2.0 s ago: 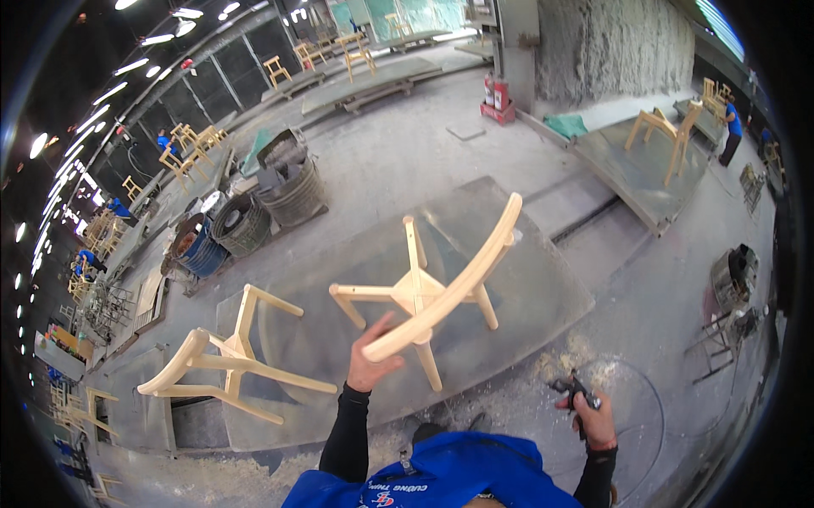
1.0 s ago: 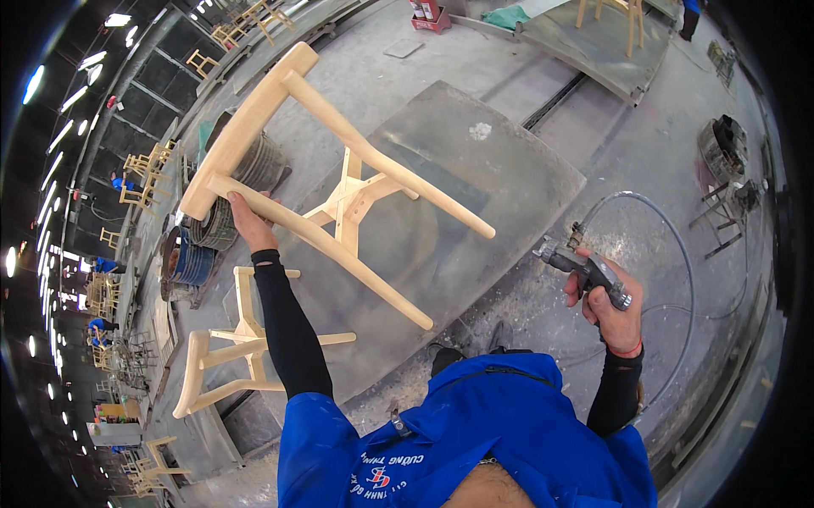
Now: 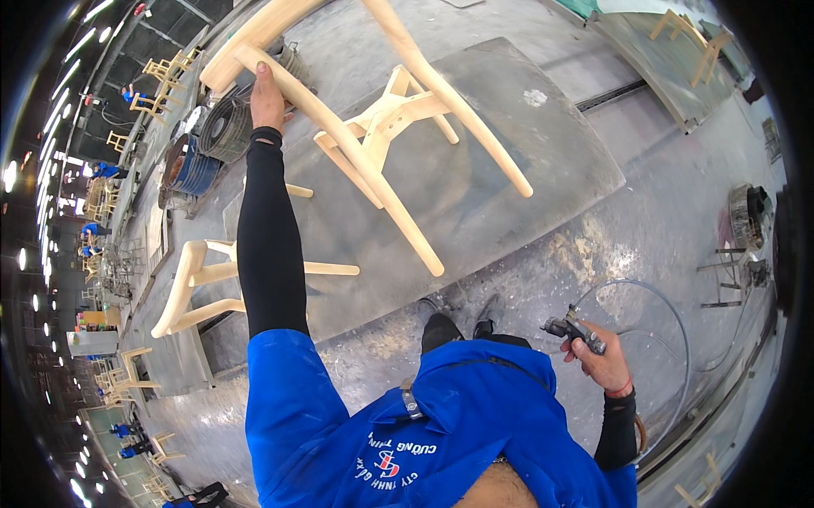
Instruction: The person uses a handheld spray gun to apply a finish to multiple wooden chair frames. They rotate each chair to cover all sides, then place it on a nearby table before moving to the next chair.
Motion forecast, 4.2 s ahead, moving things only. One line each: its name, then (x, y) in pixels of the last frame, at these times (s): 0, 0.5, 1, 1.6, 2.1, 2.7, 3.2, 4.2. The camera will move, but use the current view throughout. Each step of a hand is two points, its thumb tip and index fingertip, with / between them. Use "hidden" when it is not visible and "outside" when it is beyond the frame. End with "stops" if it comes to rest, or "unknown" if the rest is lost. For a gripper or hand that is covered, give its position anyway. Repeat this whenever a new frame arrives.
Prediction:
light wooden chair frame: (385, 117) (381, 114) (376, 97) (381, 89) (404, 88) (428, 82) (432, 79) (484, 70)
metal spray gun with hose: (575, 331) (587, 289) (562, 229) (486, 165) (476, 190) (462, 189) (504, 181) (654, 198)
left hand: (260, 66)/(281, 77) (264, 59)/(278, 73) (259, 55)/(278, 65) (258, 44)/(275, 58) (258, 36)/(264, 43) (271, 20)/(274, 31) (282, 15)/(284, 28) (399, 66)/(392, 74)
right hand: (573, 341)/(566, 325) (604, 322)/(586, 269) (556, 243)/(557, 220) (480, 173)/(488, 155) (466, 192)/(468, 186) (455, 187)/(461, 183) (497, 185)/(509, 173) (646, 216)/(652, 180)

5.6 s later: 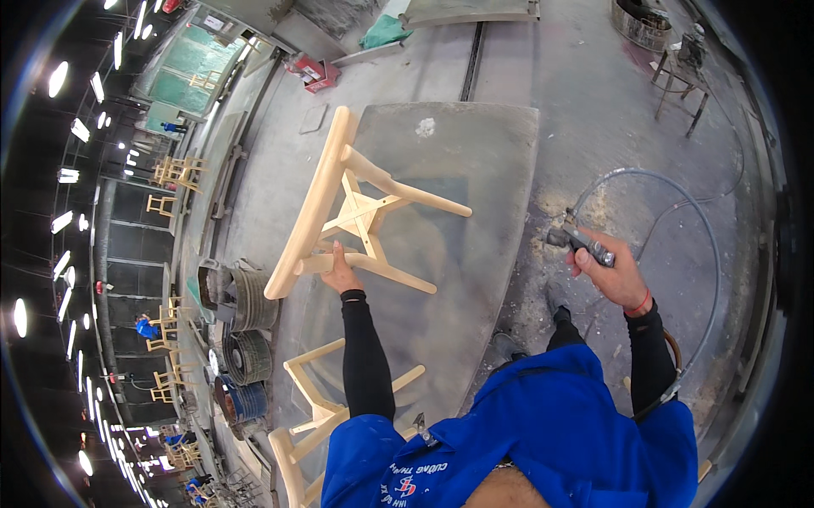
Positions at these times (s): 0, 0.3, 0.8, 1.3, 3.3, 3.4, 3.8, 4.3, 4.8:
light wooden chair frame: (360, 213) (366, 194) stops
metal spray gun with hose: (580, 243) (553, 165) (551, 121) (565, 167) (552, 342) (544, 343) (449, 337) (556, 139) (533, 168)
left hand: (338, 246)/(333, 247) (403, 313)/(398, 310) (481, 389)/(478, 392) (469, 346)/(467, 348) (470, 349)/(471, 350) (470, 349)/(471, 350) (475, 364)/(474, 360) (472, 383)/(470, 381) (389, 388)/(387, 384)
right hand: (577, 251)/(568, 229) (562, 170)/(544, 171) (560, 117)/(548, 133) (568, 169)/(549, 167) (546, 372)/(546, 316) (544, 385)/(546, 319) (485, 415)/(443, 286) (556, 142)/(548, 147) (527, 175)/(534, 184)

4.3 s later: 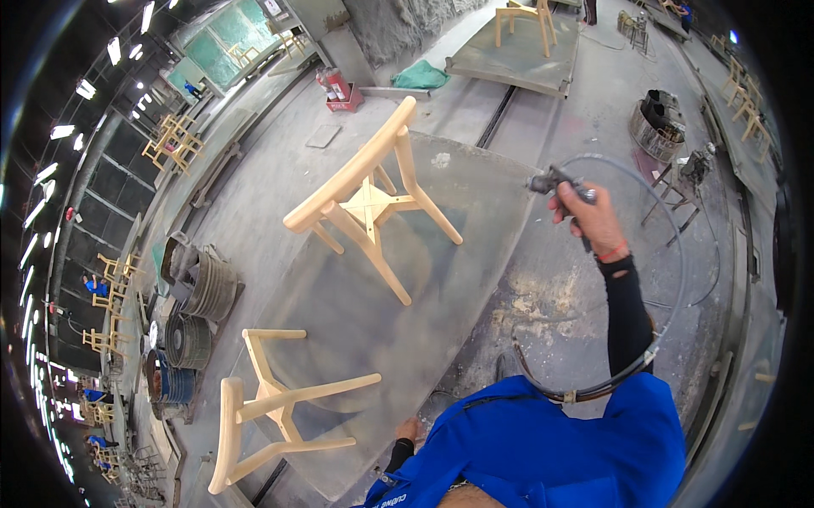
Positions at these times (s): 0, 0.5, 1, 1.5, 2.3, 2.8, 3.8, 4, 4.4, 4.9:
light wooden chair frame: (275, 398) (275, 398) (275, 398) (275, 398) (275, 398) (275, 398) (322, 320) (337, 321) (300, 336) (295, 340)
metal spray gun with hose: (562, 185) (530, 217) (548, 242) (554, 163) (521, 182) (523, 181) (482, 204) (472, 200) (436, 193) (432, 235)
left hand: (419, 417)/(416, 415) (342, 396)/(340, 393) (419, 398)/(419, 398) (417, 366)/(416, 373) (463, 374)/(457, 384) (457, 368)/(453, 376) (339, 282)/(327, 295) (335, 348)/(326, 357) (183, 383)/(186, 385) (166, 379)/(172, 385)
right hand: (562, 186)/(553, 192) (524, 221)/(527, 231) (542, 245)/(547, 253) (553, 160)/(547, 174) (516, 181)/(521, 191) (520, 180)/(519, 187) (485, 212)/(472, 210) (476, 205)/(465, 203) (443, 202)/(428, 195) (445, 242)/(420, 234)

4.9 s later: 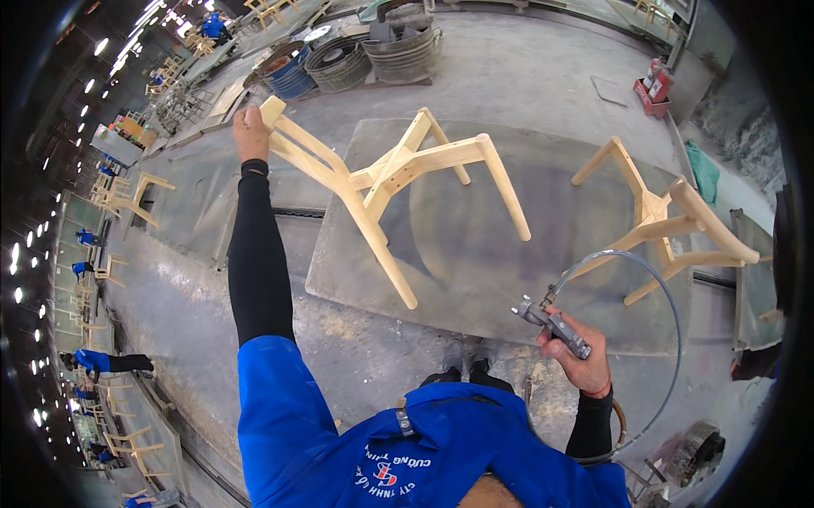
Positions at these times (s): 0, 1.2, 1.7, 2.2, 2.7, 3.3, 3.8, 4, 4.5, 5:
light wooden chair frame: (394, 171) (395, 167) (403, 164) (408, 165) (411, 164) (419, 160) (436, 155) (433, 155) (435, 156) (440, 155)
metal spray gun with hose: (553, 325) (597, 328) (538, 328) (517, 331) (489, 293) (407, 360) (404, 396) (371, 377) (306, 345) (395, 305)
left hand: (254, 106)/(257, 112) (269, 99)/(262, 98) (266, 85)/(261, 94) (260, 85)/(269, 94) (273, 86)/(280, 96) (280, 88)/(287, 80) (298, 75)/(308, 79) (303, 76)/(312, 73) (314, 74)/(322, 73) (316, 75)/(322, 72)
right hand: (548, 344)/(551, 309) (591, 328)/(595, 318) (536, 336)/(533, 322) (511, 344)/(513, 318) (481, 325)/(490, 273) (411, 375)/(402, 341) (396, 400)/(406, 379) (365, 386)/(371, 361) (308, 360)/(298, 328) (387, 310)/(400, 296)

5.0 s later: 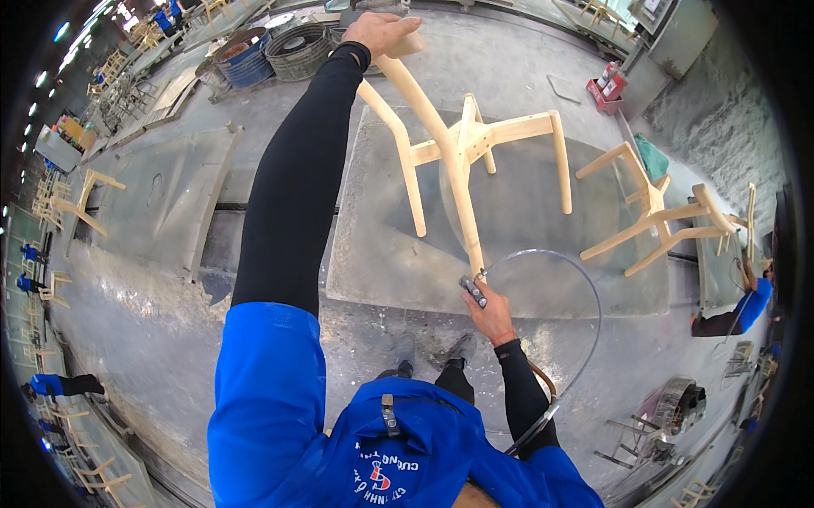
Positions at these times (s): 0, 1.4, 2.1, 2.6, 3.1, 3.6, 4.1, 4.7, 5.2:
light wooden chair frame: (467, 140) (451, 165) (497, 176) (503, 184) (473, 187) (474, 186) (474, 188) (489, 196) (498, 195)
metal spray gun with hose: (473, 291) (514, 286) (561, 257) (595, 264) (661, 283) (631, 298) (656, 299) (678, 295) (685, 321)
left hand: (416, 25)/(403, 26) (280, 74)/(291, 71) (334, 92)/(341, 92) (334, 105)/(339, 103) (291, 93)/(304, 83) (308, 76)/(318, 71) (303, 84)/(314, 76) (320, 84)/(331, 77) (338, 72)/(347, 69)
right hand: (466, 297)/(475, 281) (508, 286)/(509, 279) (556, 270)/(557, 245) (589, 279)/(594, 247) (660, 287)/(656, 273) (627, 294)/(624, 294) (655, 301)/(654, 288) (686, 301)/(672, 286) (682, 330)/(683, 309)

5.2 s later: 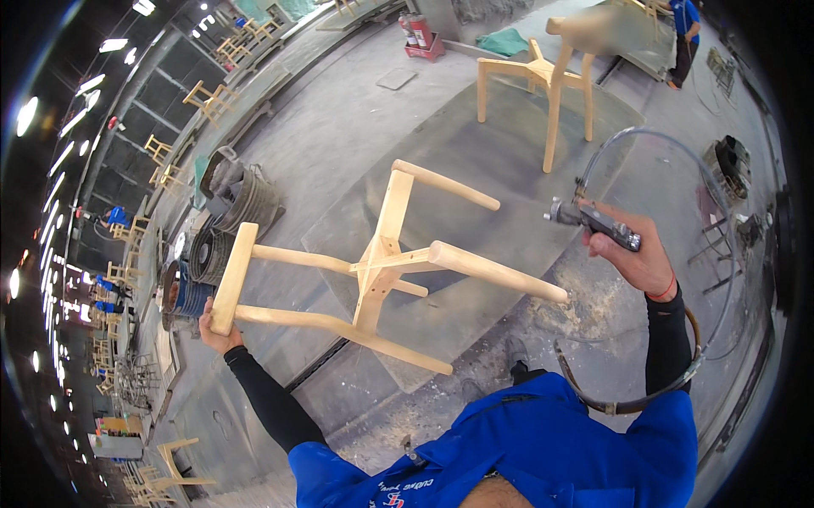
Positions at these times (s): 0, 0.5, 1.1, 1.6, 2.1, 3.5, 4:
light wooden chair frame: (378, 267) (376, 261) (385, 255) (446, 207) (472, 186) stops
metal spray gun with hose: (594, 222) (671, 308) (679, 364) (604, 356) (586, 333) (633, 318) (592, 335)
left hand: (205, 319)/(208, 311) (201, 301)/(205, 285) (218, 274)/(215, 264) (350, 160)/(337, 163) (348, 182)/(346, 172) (313, 158)/(311, 148) (317, 154)/(303, 140)
right hand: (593, 242)/(583, 208) (682, 321)/(664, 303) (682, 386)/(676, 346) (604, 365)/(599, 347) (582, 340)/(578, 324) (636, 328)/(626, 307) (587, 331)/(587, 328)

